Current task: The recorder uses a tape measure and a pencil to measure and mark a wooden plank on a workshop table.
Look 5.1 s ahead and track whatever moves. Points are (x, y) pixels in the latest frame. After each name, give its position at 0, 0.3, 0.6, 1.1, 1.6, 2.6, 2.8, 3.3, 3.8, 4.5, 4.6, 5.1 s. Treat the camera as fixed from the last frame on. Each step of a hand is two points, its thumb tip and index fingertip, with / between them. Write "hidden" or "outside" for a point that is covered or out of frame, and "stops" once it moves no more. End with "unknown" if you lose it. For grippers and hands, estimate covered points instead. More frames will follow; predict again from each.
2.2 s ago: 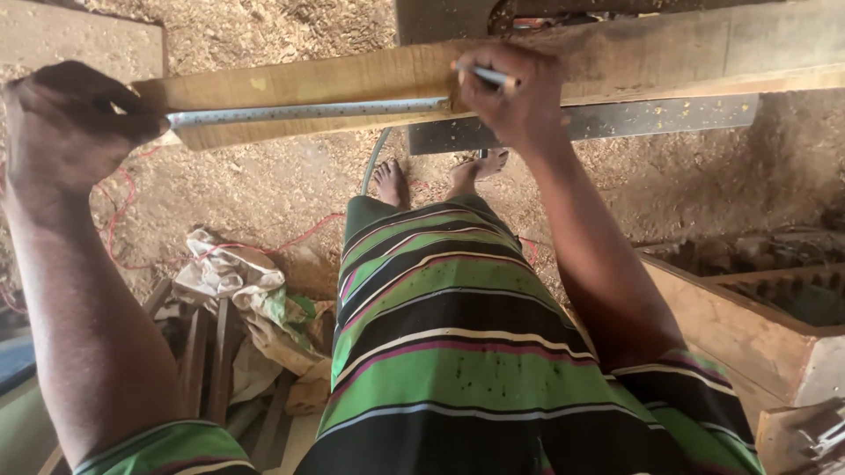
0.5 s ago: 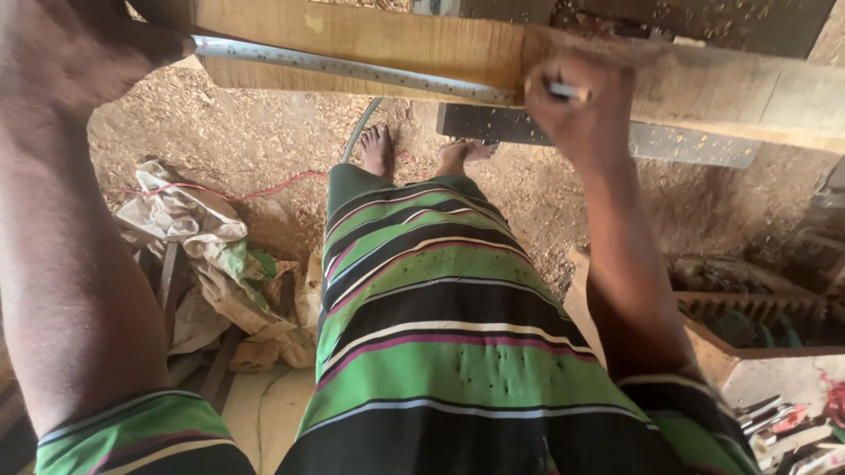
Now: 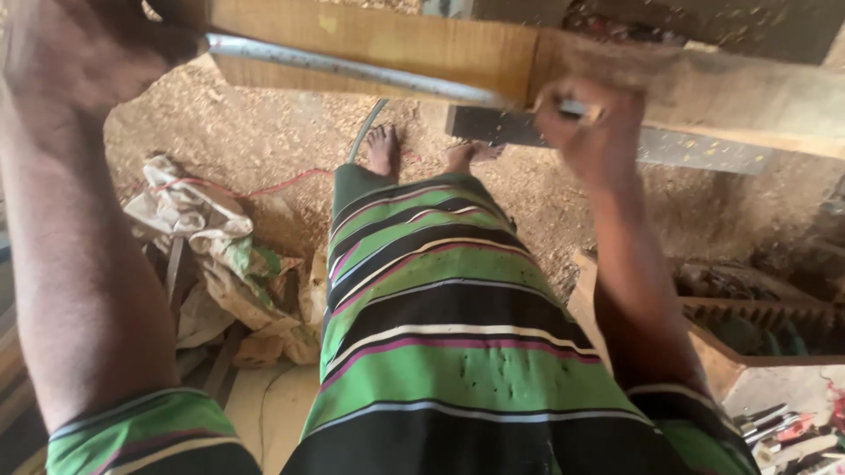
steel tape measure: (330, 65) (314, 72) (324, 71) (297, 103) (457, 62) (542, 94) (550, 93) (535, 104) (498, 115) (481, 115) stops
light blue pencil: (570, 107) (561, 71) (572, 39) (518, 238) (522, 242) (517, 248) (522, 251) (555, 231) hidden hidden hidden hidden
left hand: (167, 28)/(167, 43) (167, 7)/(165, 18) (168, 13)/(164, 36) (178, 91)/(157, 83) (352, 83)/(339, 79) (425, 80)/(428, 84) (431, 70)/(436, 74) (400, 76)/(405, 89) (389, 98)/(390, 94) (377, 109)/(375, 104) stops
right hand: (545, 79)/(541, 91) (542, 51)/(546, 72) (545, 40)/(551, 40) (507, 245)/(511, 243) (511, 245)/(511, 242) (508, 252)/(507, 248) (511, 249)/(511, 245) (541, 232)/(543, 228) (541, 230)/(538, 228) stops

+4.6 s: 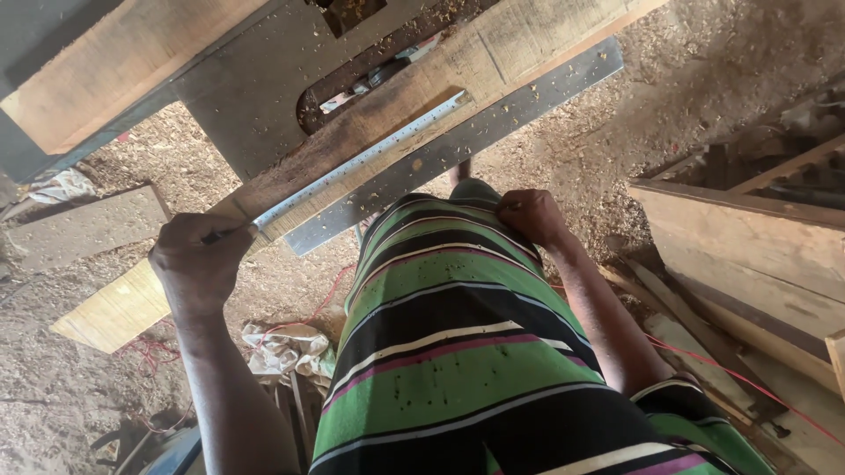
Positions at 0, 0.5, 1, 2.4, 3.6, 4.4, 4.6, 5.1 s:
steel tape measure: (337, 173) (332, 171) (394, 105) (433, 108) (464, 80) (458, 88) (460, 75) (296, 106)
left hand: (246, 227)/(237, 226) (243, 228)/(233, 227) (311, 162)/(299, 159) (333, 176)/(331, 170) (351, 137)/(354, 144) (355, 152)/(354, 146) (351, 139)/(351, 134) (238, 185)/(227, 190)
right hand: (501, 210)/(498, 208) (502, 212)/(498, 210) (504, 211)/(500, 208) (504, 206)/(501, 203) (506, 204)/(504, 199) (507, 204)/(503, 202) (503, 200)/(502, 197) (488, 189)/(487, 183)

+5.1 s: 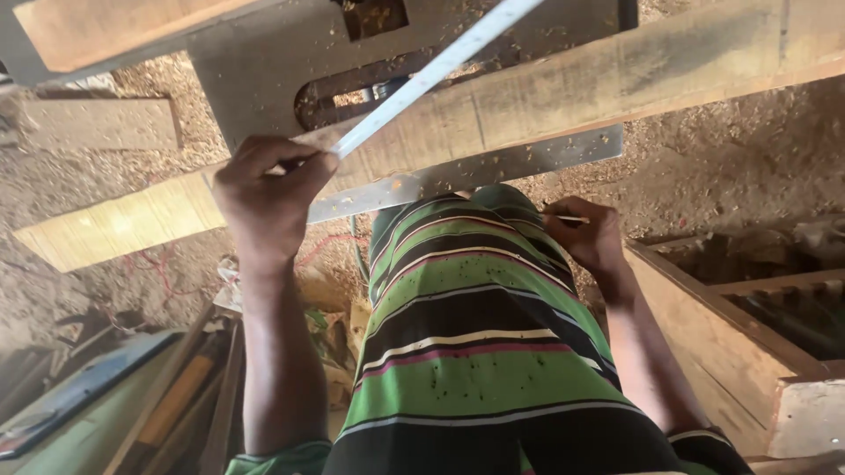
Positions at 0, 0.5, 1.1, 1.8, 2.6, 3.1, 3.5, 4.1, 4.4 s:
steel tape measure: (409, 92) (252, 149) (119, 178) (145, 157) (161, 153) (177, 149) (184, 145) (180, 142) (190, 133)
light blue pencil: (568, 218) (487, 101) (511, 44) (511, 106) (506, 34) (496, 70) (500, 43) (576, 29) (537, 59)
left hand: (329, 156)/(318, 159) (231, 229)/(227, 230) (150, 225)/(157, 230) (147, 190)/(151, 185) (156, 186)/(155, 184) (163, 188)/(163, 183) (170, 194)/(169, 186) stops
right hand: (548, 216)/(549, 209) (465, 90)/(468, 93) (487, 38)/(483, 38) (494, 86)/(496, 100) (481, 47)/(481, 52) (476, 65)/(475, 58) (467, 51)/(465, 55) (542, 38)/(539, 33) (514, 60)/(510, 68)

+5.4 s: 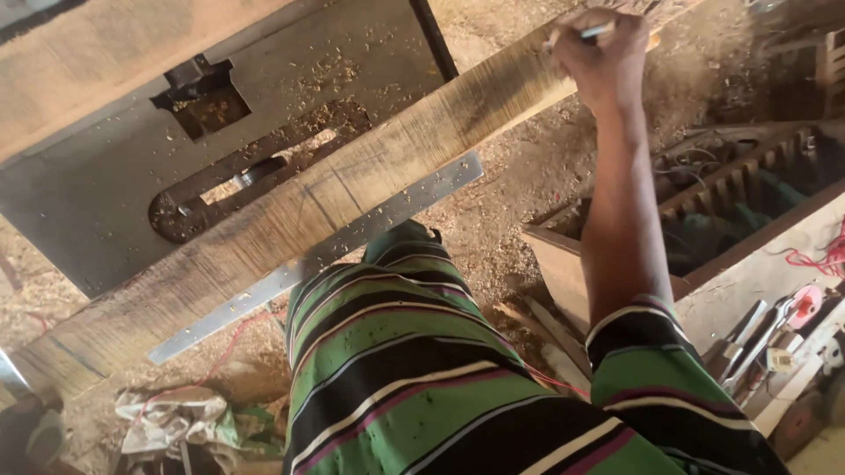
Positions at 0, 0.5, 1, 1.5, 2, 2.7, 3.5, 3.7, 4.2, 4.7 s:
steel tape measure: (11, 373) (1, 362) (117, 227) (33, 322) outside outside (7, 470) outside outside (16, 425)
light blue pencil: (588, 33) (630, 30) (381, 154) (205, 206) (227, 217) (282, 114) outside outside (218, 34) (237, 12)
shorter reddish wooden plank: (125, 55) (125, 55) (125, 55) (125, 55) (125, 55) (125, 55) outside outside (182, 58) (190, 90)
left hand: (88, 355)/(92, 351) (130, 288)/(133, 288) (127, 310)/(131, 312) (68, 390)/(65, 386) (45, 428)/(37, 427) (60, 419)/(69, 423) (142, 453)/(143, 453) (146, 435)/(141, 440) (144, 411)/(137, 416) (151, 429)/(146, 435)
right hand: (570, 33)/(561, 36) (599, 35)/(610, 8) (362, 164)/(358, 157) (184, 212)/(183, 213) (199, 209)/(200, 214) (263, 166)/(247, 140) outside (251, 26)/outside (245, 65)/(228, 41) (298, 108)/(231, 15)

